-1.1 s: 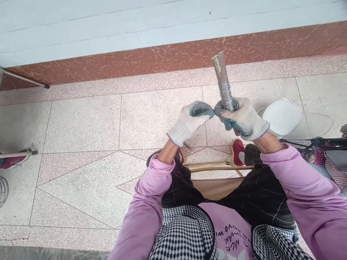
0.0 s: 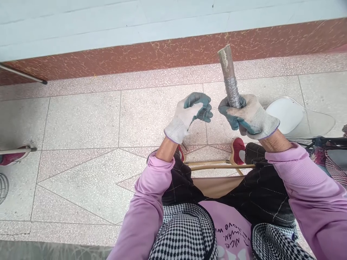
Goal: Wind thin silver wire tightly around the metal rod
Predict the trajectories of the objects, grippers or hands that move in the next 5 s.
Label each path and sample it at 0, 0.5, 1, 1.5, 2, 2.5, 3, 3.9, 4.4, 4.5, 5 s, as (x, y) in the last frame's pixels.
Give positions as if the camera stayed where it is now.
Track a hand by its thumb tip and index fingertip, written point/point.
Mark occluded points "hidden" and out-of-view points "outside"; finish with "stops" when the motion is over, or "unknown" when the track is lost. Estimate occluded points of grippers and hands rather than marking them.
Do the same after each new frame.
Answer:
metal rod wrapped with silver wire: (232, 90) (229, 91) (228, 92) (237, 88) (238, 89) (247, 84) (226, 101) (221, 106) (233, 95) (240, 91) (244, 88)
thin silver wire strand: (215, 109) (215, 110) (212, 111) (216, 110) (219, 108) (223, 107) (220, 109) (215, 115) (218, 107) stops
left hand: (208, 101)/(206, 101) (212, 103)/(211, 104) (207, 102)/(205, 102) (207, 107)/(207, 106) (210, 115)/(211, 113) (208, 115)/(207, 115) (209, 117)/(210, 116) (212, 117)/(212, 117) (209, 107)/(213, 108) (209, 106)/(212, 107) (201, 106)/(203, 104)
right hand: (220, 111)/(222, 111) (218, 115)/(221, 114) (219, 115)/(221, 115) (227, 110)/(230, 109) (229, 105)/(235, 103) (240, 97)/(238, 90) (221, 112)/(218, 108) (220, 117)/(225, 118) (226, 110)/(228, 109) (231, 106)/(232, 106) (235, 105)/(237, 106)

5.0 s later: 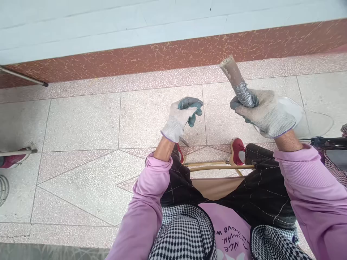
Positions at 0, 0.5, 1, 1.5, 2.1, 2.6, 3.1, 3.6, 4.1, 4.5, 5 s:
metal rod wrapped with silver wire: (241, 90) (253, 78) (242, 83) (249, 79) (249, 80) (248, 78) (248, 78) (241, 81) (264, 74) (262, 76) (212, 111)
left hand: (199, 108)/(201, 105) (204, 112)/(202, 109) (202, 109)/(203, 104) (201, 107)/(202, 102) (202, 102)/(203, 101) (204, 105)/(207, 102) (203, 116)/(204, 114) (210, 123)/(209, 121) (198, 112)/(203, 110) (198, 112)/(198, 111) (200, 108)/(198, 110)
right hand: (233, 107)/(235, 108) (236, 102)/(236, 102) (231, 107)/(230, 104) (233, 102)/(233, 101) (233, 102)/(233, 102) (231, 102)/(231, 102) (233, 103)/(232, 102) (229, 104)/(229, 104) (239, 99)/(241, 99) (244, 95)/(242, 92) (215, 117)/(204, 106)

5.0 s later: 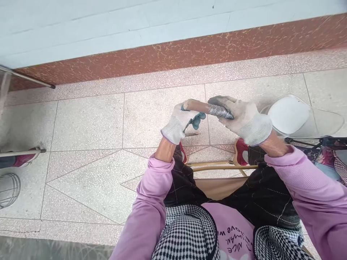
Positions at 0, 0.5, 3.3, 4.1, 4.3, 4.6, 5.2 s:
metal rod wrapped with silver wire: (216, 110) (227, 101) hidden (242, 90) (253, 82) (303, 58) (237, 103)
left hand: (204, 107)/(202, 109) (207, 109)/(206, 109) (203, 99)/(210, 107) (210, 112)/(207, 117) (207, 112)/(203, 115) (203, 111)/(205, 107) (207, 118)/(214, 111)
right hand: (219, 116)/(208, 105) (221, 113)/(216, 105) unknown

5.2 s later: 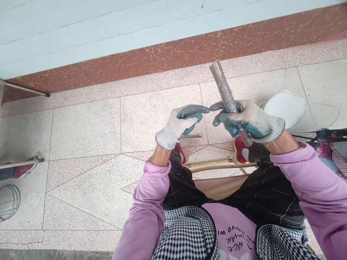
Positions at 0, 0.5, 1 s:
metal rod wrapped with silver wire: (229, 103) (227, 109) (231, 108)
left hand: (201, 119)/(207, 112) (197, 113)/(202, 108) (194, 113)/(202, 107)
right hand: (216, 119)/(211, 109) (214, 120)/(209, 117) (212, 116)/(218, 113)

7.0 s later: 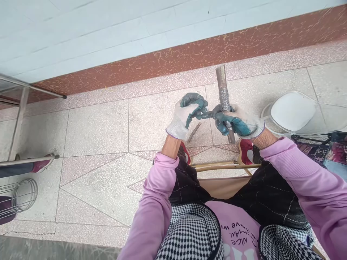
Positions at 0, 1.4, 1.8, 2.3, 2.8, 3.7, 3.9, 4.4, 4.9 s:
metal rod wrapped with silver wire: (225, 104) (239, 98) (256, 86) (253, 89) (234, 102) (240, 99) (238, 99) (236, 101) (236, 102)
thin silver wire strand: (208, 114) hidden hidden hidden hidden hidden hidden (219, 113) (219, 114)
left hand: (203, 99)/(200, 100) (192, 109)/(198, 103) (199, 115)/(199, 113) (186, 107)/(195, 104) (206, 105)/(206, 88) (209, 102)/(211, 103) (204, 100)/(203, 103) (212, 109)/(212, 108) (214, 116)/(215, 112)
right hand: (213, 118)/(215, 116) (226, 116)/(227, 114) (239, 108)/(239, 103) (236, 109)/(236, 106) (226, 117)/(228, 115) (224, 114)/(226, 114) (223, 114)/(226, 115) (223, 116)/(223, 116) (222, 116)/(222, 115)

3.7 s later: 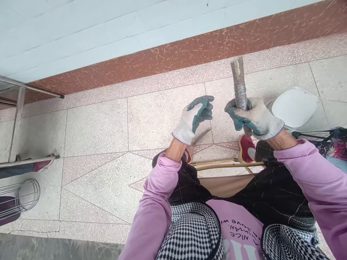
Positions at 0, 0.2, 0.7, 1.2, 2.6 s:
metal rod wrapped with silver wire: (241, 96) (240, 96) (237, 99) (237, 99) (233, 105)
thin silver wire strand: hidden hidden (220, 111) (219, 112) (212, 110)
left hand: (209, 100)/(211, 101) (204, 98)/(203, 101) (213, 108)/(212, 106) (214, 114)/(216, 111) (194, 92)/(194, 103)
right hand: (224, 112)/(227, 112) (224, 112)/(227, 113) (224, 114)/(224, 114) (223, 114)/(223, 113) (219, 117)/(220, 110)

